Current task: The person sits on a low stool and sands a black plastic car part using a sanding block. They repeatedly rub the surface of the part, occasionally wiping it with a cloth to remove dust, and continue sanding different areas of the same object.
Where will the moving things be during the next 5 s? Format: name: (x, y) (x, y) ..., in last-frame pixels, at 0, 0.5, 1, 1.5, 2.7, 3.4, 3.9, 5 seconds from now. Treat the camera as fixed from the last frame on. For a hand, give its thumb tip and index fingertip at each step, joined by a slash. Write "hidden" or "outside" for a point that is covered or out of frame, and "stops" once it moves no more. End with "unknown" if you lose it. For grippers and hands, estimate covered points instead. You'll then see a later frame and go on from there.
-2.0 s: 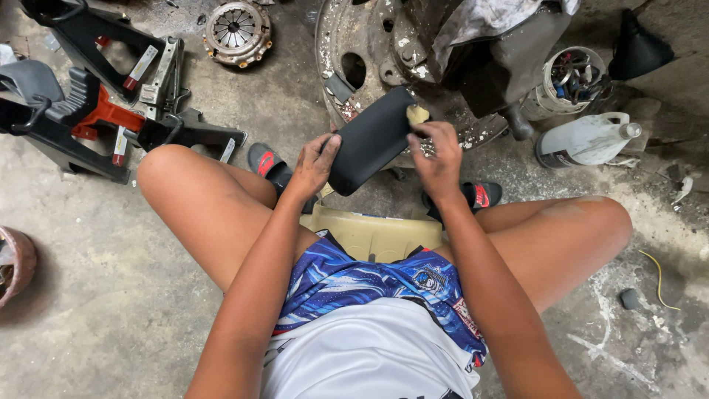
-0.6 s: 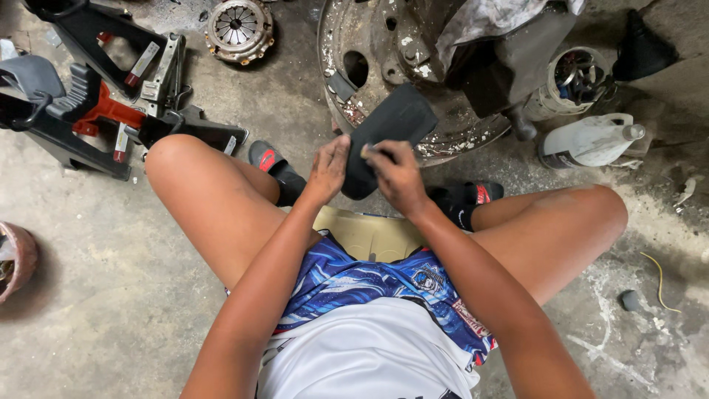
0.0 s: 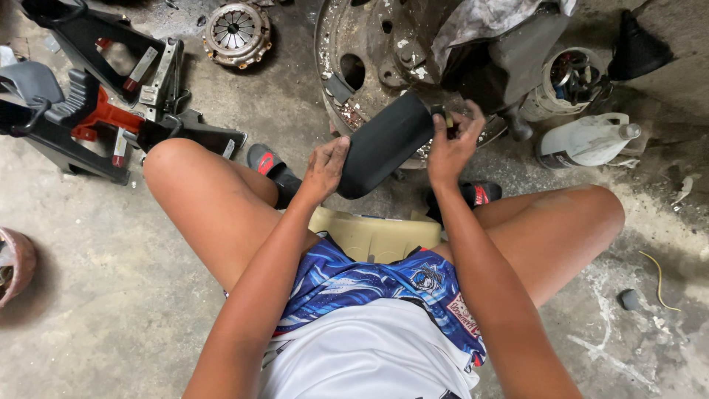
black plastic car part: (383, 144) (385, 139) (382, 145) (386, 139) (386, 148) (398, 155) (403, 140) (403, 161)
folded yellow and grey sandpaper: (442, 115) (352, 182) (434, 127) (365, 168) (432, 128) (442, 118) (369, 169) (440, 128)
left hand: (345, 137)/(347, 146) (341, 139)/(343, 148) (347, 139)/(348, 153) (342, 141)/(345, 153) (376, 172)/(365, 161) (392, 184)/(382, 158) (380, 186)/(370, 149) (398, 192)/(393, 160)
right hand: (437, 116)/(461, 107) (357, 187)/(355, 175) (431, 124)/(437, 118) (362, 171)/(364, 160) (425, 123)/(428, 116) (429, 111)/(436, 104) (372, 177)/(367, 162) (427, 124)/(433, 117)

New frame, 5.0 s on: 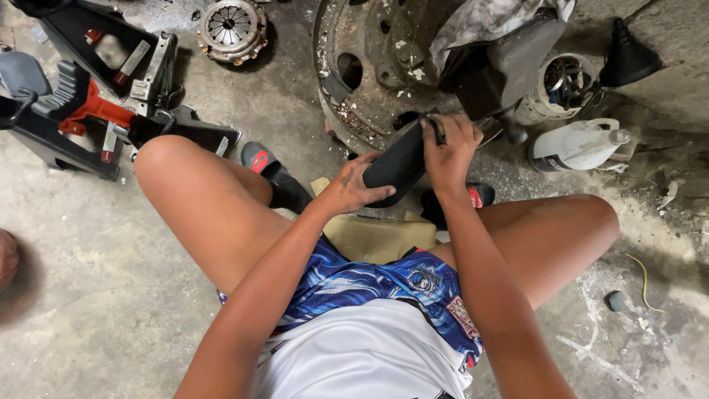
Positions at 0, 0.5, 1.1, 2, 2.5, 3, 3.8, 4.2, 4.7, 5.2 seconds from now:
black plastic car part: (399, 162) (403, 146) (399, 148) (409, 148) (414, 146) (402, 150) (401, 151) (399, 164) (409, 176) (408, 161)
folded yellow and grey sandpaper: (436, 130) (373, 181) (395, 162) (397, 168) (393, 172) (404, 161) (395, 159) (408, 146) (435, 129) (440, 129)
left hand: (393, 193)/(389, 160) (378, 189)/(380, 156) (385, 190)/(383, 160) (395, 191)/(384, 151) (393, 196)/(395, 158) (388, 194)/(387, 161) (388, 197)/(387, 171) (390, 197)/(385, 160) (395, 207)/(395, 188) (397, 191)/(390, 159)
right hand: (424, 125)/(430, 118) (372, 186)/(370, 173) (391, 168)/(390, 153) (394, 173)/(394, 160) (389, 174)/(388, 163) (400, 168)/(400, 153) (397, 165)/(395, 150) (398, 149)/(399, 142) (428, 129)/(427, 114) (454, 143)/(448, 111)

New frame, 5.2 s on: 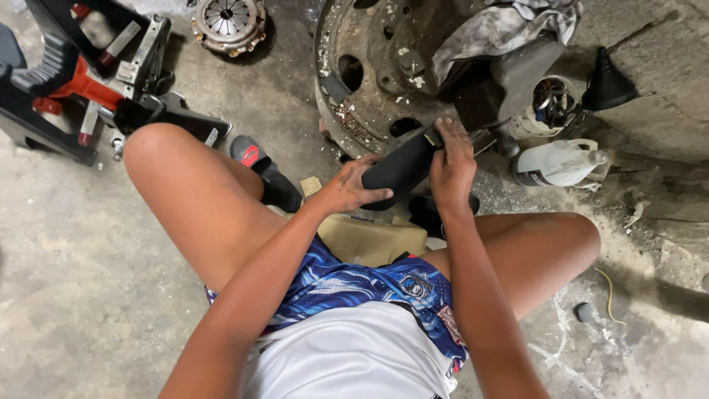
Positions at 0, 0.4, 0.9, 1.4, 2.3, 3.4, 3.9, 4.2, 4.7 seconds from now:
black plastic car part: (401, 166) (405, 147) (402, 144) (402, 146) (381, 148) (367, 129) (373, 132) (371, 127) (383, 135)
folded yellow and grey sandpaper: (434, 137) (377, 161) (373, 154) (375, 154) (407, 132) (366, 162) (383, 151) (362, 164) (386, 148)
left hand: (388, 196)/(382, 163) (384, 186)/(376, 144) (375, 188)/(380, 164) (378, 186)/(374, 144) (374, 176)/(368, 147) (346, 142)/(347, 146) (342, 134)/(332, 141) (334, 119)/(340, 131) (376, 170)/(356, 129)
right hand: (447, 153)/(443, 121) (396, 180)/(371, 161) (387, 183)/(365, 158) (391, 175)/(363, 159) (406, 147)/(399, 132) (379, 186)/(356, 172) (390, 171)/(370, 155) (379, 181)/(357, 171) (395, 169)/(381, 146)

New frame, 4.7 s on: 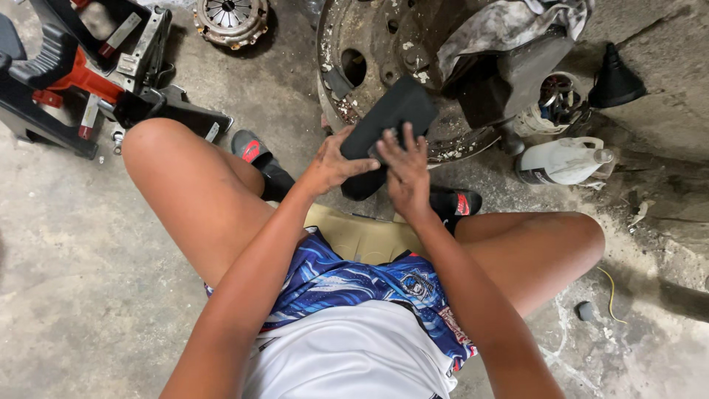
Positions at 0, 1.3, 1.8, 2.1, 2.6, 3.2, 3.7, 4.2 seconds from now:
black plastic car part: (385, 131) (376, 122) (399, 134) (407, 136) (416, 127) (419, 139) (418, 119) (414, 145)
folded yellow and grey sandpaper: (389, 144) (394, 139) (383, 149) (415, 123) (448, 97) (432, 122) (400, 125) (448, 114)
left hand: (378, 167)/(359, 125) (372, 166)/(357, 141) (381, 183)/(373, 135) (401, 170)/(395, 136) (423, 137)/(429, 119) (418, 157)/(412, 127) (410, 140)/(417, 128) (424, 164)/(419, 131)
right hand: (398, 166)/(383, 142) (404, 158)/(389, 136) (394, 168)/(378, 146) (415, 143)/(403, 119) (434, 95)/(436, 82) (422, 132)/(425, 109) (397, 144)/(388, 129) (434, 127)/(440, 101)

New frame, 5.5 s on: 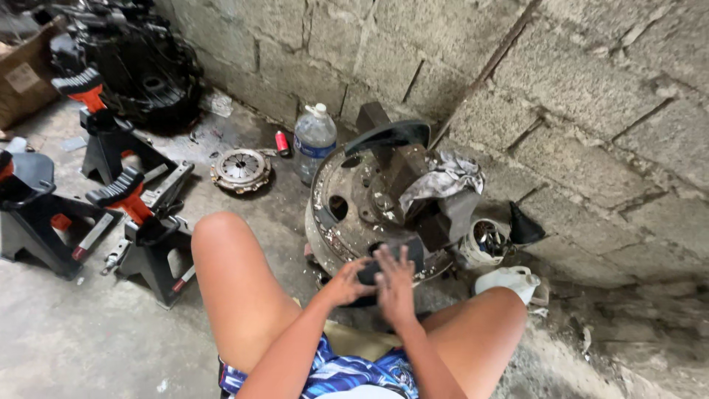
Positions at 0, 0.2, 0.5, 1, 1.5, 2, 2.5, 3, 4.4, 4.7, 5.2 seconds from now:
black plastic car part: (388, 264) (389, 263) (386, 268) (379, 264) (375, 258) (382, 283) (377, 270) (383, 270) (379, 279) (381, 267) (369, 256)
folded yellow and grey sandpaper: (381, 254) (378, 252) (417, 253) (414, 237) (385, 262) (405, 269) (390, 252) (371, 269) (416, 256) (365, 271) (370, 266)
left hand: (385, 290)/(385, 254) (381, 284)/(375, 250) (385, 288)/(374, 253) (378, 283)/(363, 249) (373, 281)/(366, 257) (379, 305)/(374, 282) (374, 293)/(366, 260) (371, 297)/(372, 267) (380, 301)/(379, 272) (368, 292)/(365, 255) (363, 281)/(359, 260)
right hand: (379, 274)/(378, 252) (371, 279)/(366, 256) (408, 255)/(416, 239) (405, 252)/(411, 241) (380, 280)/(384, 265) (404, 267)/(421, 259) (381, 282)/(380, 259) (381, 294)/(364, 274) (416, 273)/(408, 249) (377, 293)/(359, 276) (383, 294)/(367, 266)

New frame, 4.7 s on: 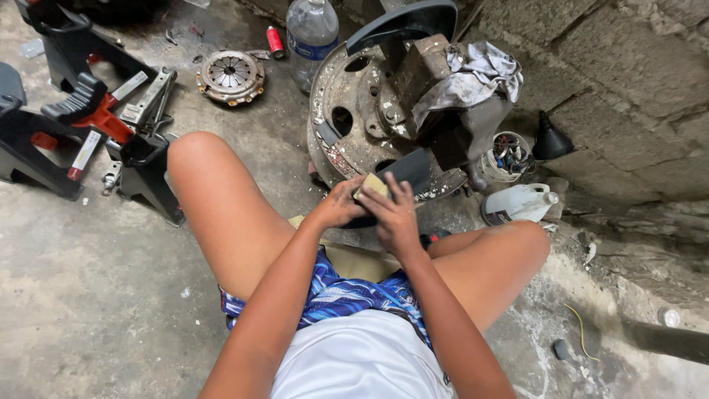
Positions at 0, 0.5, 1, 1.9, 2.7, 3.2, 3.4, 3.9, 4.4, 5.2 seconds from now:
black plastic car part: (390, 184) (377, 173) (369, 166) (341, 166) (340, 173) (372, 183) stops
folded yellow and grey sandpaper: (372, 188) (378, 184) (374, 186) (356, 189) (389, 184) (387, 189) (387, 189) (357, 206) (412, 186) (412, 197)
left hand: (375, 210)/(373, 171) (370, 199)/(366, 176) (360, 174)/(350, 178) (341, 170)/(342, 164) (307, 159)/(317, 158) (364, 199)/(359, 185) (363, 194)/(361, 173) (361, 171)/(340, 159) (362, 173)/(343, 170) (365, 174)/(349, 176)
right hand: (385, 211)/(366, 194) (391, 211)/(374, 184) (385, 212)/(366, 187) (363, 213)/(350, 191) (400, 206)/(387, 185) (402, 210)/(383, 189) (400, 203)/(385, 185) (364, 232)/(351, 214) (401, 197)/(409, 184) (414, 193)/(413, 193)

